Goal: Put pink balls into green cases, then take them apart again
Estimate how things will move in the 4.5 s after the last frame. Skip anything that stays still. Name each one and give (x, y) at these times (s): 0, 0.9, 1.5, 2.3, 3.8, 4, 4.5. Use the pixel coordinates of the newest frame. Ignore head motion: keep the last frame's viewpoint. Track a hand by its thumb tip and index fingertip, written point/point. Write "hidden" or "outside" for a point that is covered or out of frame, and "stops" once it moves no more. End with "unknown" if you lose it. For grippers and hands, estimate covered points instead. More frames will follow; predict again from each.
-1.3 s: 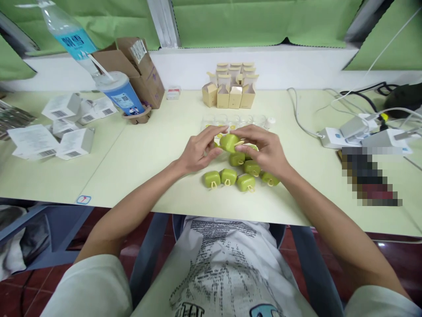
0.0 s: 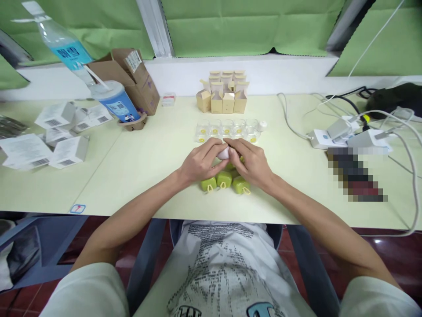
green plastic case: (224, 158) (219, 159) (215, 165) stops
pale pink ball: (224, 153) (213, 137) (218, 141) (272, 126) stops
left hand: (226, 158)/(230, 148) (218, 144)/(216, 134) (223, 150)/(220, 135) (187, 132)/(187, 123) (211, 140)/(212, 133) (213, 142)/(214, 134) (214, 143)/(216, 135)
right hand: (228, 151)/(219, 142) (222, 161)/(212, 150) (228, 148)/(228, 146) (271, 129)/(271, 123) (235, 156)/(228, 150) (231, 170)/(223, 158) (228, 164)/(221, 154)

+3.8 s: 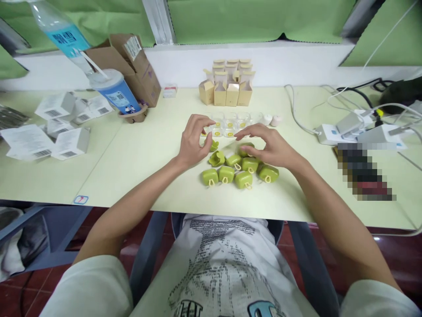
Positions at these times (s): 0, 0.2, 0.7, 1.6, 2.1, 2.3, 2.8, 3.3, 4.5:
green plastic case: (233, 160) (233, 160) (233, 160) (232, 155) (237, 135) (229, 139) (224, 143) (220, 146) (225, 147)
pale pink ball: hidden hidden hidden hidden (244, 134) (240, 136) (232, 142) (229, 142) (288, 121)
left hand: (213, 133)/(215, 125) (215, 135)/(216, 127) (216, 136)/(219, 128) (212, 133)/(218, 127) (224, 144)/(231, 127) (229, 147)/(230, 133) (226, 144)/(227, 142) (222, 140)/(229, 135) (232, 155)/(233, 138)
right hand: (239, 150)/(231, 144) (234, 164)/(225, 152) (231, 158)/(223, 148) (231, 155)/(227, 152) (232, 146)/(233, 130) (228, 151)/(223, 132) (230, 149)/(223, 135) (229, 149)/(222, 129) (286, 123)/(286, 118)

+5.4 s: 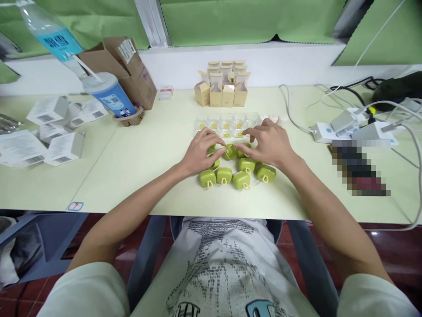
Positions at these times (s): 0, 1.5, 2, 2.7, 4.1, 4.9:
green plastic case: (244, 149) (232, 155) (231, 147) (234, 141) (242, 151) (242, 151)
pale pink ball: hidden (231, 146) (223, 146) (226, 141) (277, 119) (264, 126)
left hand: (226, 149)/(225, 147) (233, 150)/(232, 143) (230, 152)/(232, 138) (231, 147)/(232, 137) (199, 124)/(196, 117) (201, 130)/(203, 122)
right hand: (234, 147)/(243, 139) (236, 143)/(225, 142) (228, 144)/(225, 135) (227, 141)/(224, 132) (275, 123)/(275, 115) (265, 130)/(263, 124)

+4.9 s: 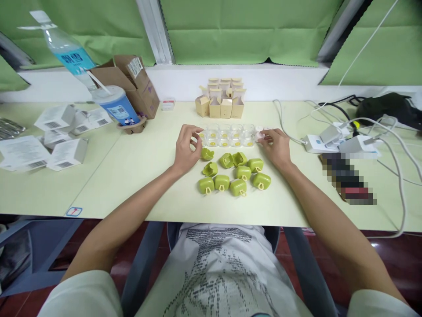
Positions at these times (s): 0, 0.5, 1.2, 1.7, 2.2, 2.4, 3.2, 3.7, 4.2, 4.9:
green plastic case: (255, 165) (255, 165) (232, 158) (226, 160) (222, 164) (221, 165) (222, 152) (217, 158) (220, 156) (218, 145)
pale pink ball: hidden hidden (233, 152) (232, 156) (230, 163) (229, 163) (231, 152) (227, 155) (230, 153) (257, 143)
left hand: (201, 139)/(203, 132) (201, 140)/(204, 133) (231, 165)/(228, 143) (228, 167)/(226, 159) (229, 171)/(223, 164) (228, 170)/(221, 165) (226, 157)/(227, 146) (219, 153)/(227, 148) (225, 154)/(227, 148) (223, 153)/(220, 140)
right hand: (261, 140)/(259, 134) (254, 156)/(255, 154) (226, 164)/(225, 144) (226, 168)/(222, 150) (226, 169)/(221, 160) (227, 167)/(220, 159) (228, 160)/(223, 144) (223, 163)/(220, 147) (225, 161)/(224, 146) unknown

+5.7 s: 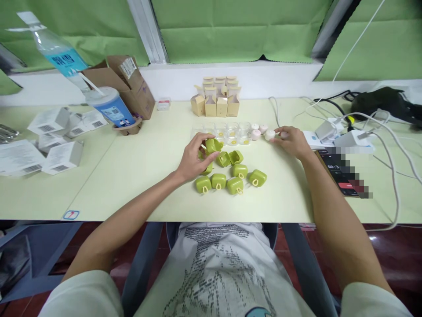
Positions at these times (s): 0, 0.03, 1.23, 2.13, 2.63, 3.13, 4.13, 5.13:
green plastic case: (213, 145) (213, 145) (214, 149) (214, 148) (212, 147) (186, 156) hidden hidden
green plastic case: (240, 171) (240, 171) (240, 171) (240, 171) (240, 171) (240, 171) (238, 171) (222, 147)
left hand: (219, 153)/(215, 140) (219, 154)/(215, 140) (221, 157)/(217, 143) (220, 156)/(216, 142) (218, 154)/(214, 141) (187, 162)/(186, 153) (211, 169)/(215, 163) (225, 159)/(226, 136)
right hand: (270, 140)/(273, 134) (269, 140)/(272, 134) (281, 131)/(280, 119) (270, 132)/(269, 124) (273, 134)/(274, 118) (250, 144)/(240, 145) (250, 176)/(230, 170) (226, 158)/(221, 141)

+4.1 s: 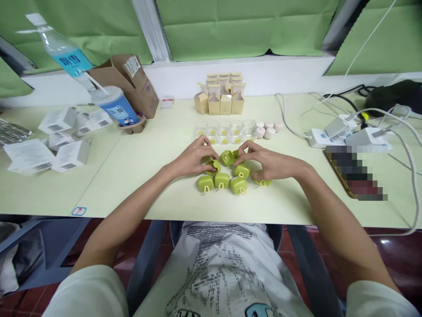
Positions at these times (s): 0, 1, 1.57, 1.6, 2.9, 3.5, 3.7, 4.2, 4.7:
green plastic case: (242, 171) (225, 146) (220, 152) (220, 152) (178, 147) (182, 148) stops
green plastic case: (262, 180) (262, 180) (262, 180) (262, 180) (262, 180) (263, 180) (261, 179) (230, 152) (230, 150)
pale pink ball: hidden (231, 146) (227, 154) (227, 154) (256, 159) (255, 162) (255, 162) hidden hidden
left hand: (215, 168)/(218, 162) (228, 158)/(230, 135) (221, 152)/(226, 128) (221, 152)/(224, 126) (182, 138)/(181, 145) (180, 128)/(179, 127) (170, 113)/(170, 118) (226, 159)/(227, 139) (229, 159)/(228, 145)
right hand: (254, 175)/(234, 170) (229, 157)/(225, 140) (226, 159)/(215, 142) (226, 159)/(214, 143) (259, 163)/(256, 155) (267, 183)/(257, 177) (265, 186)/(256, 180) (231, 158)/(225, 146) (229, 151)/(223, 144)

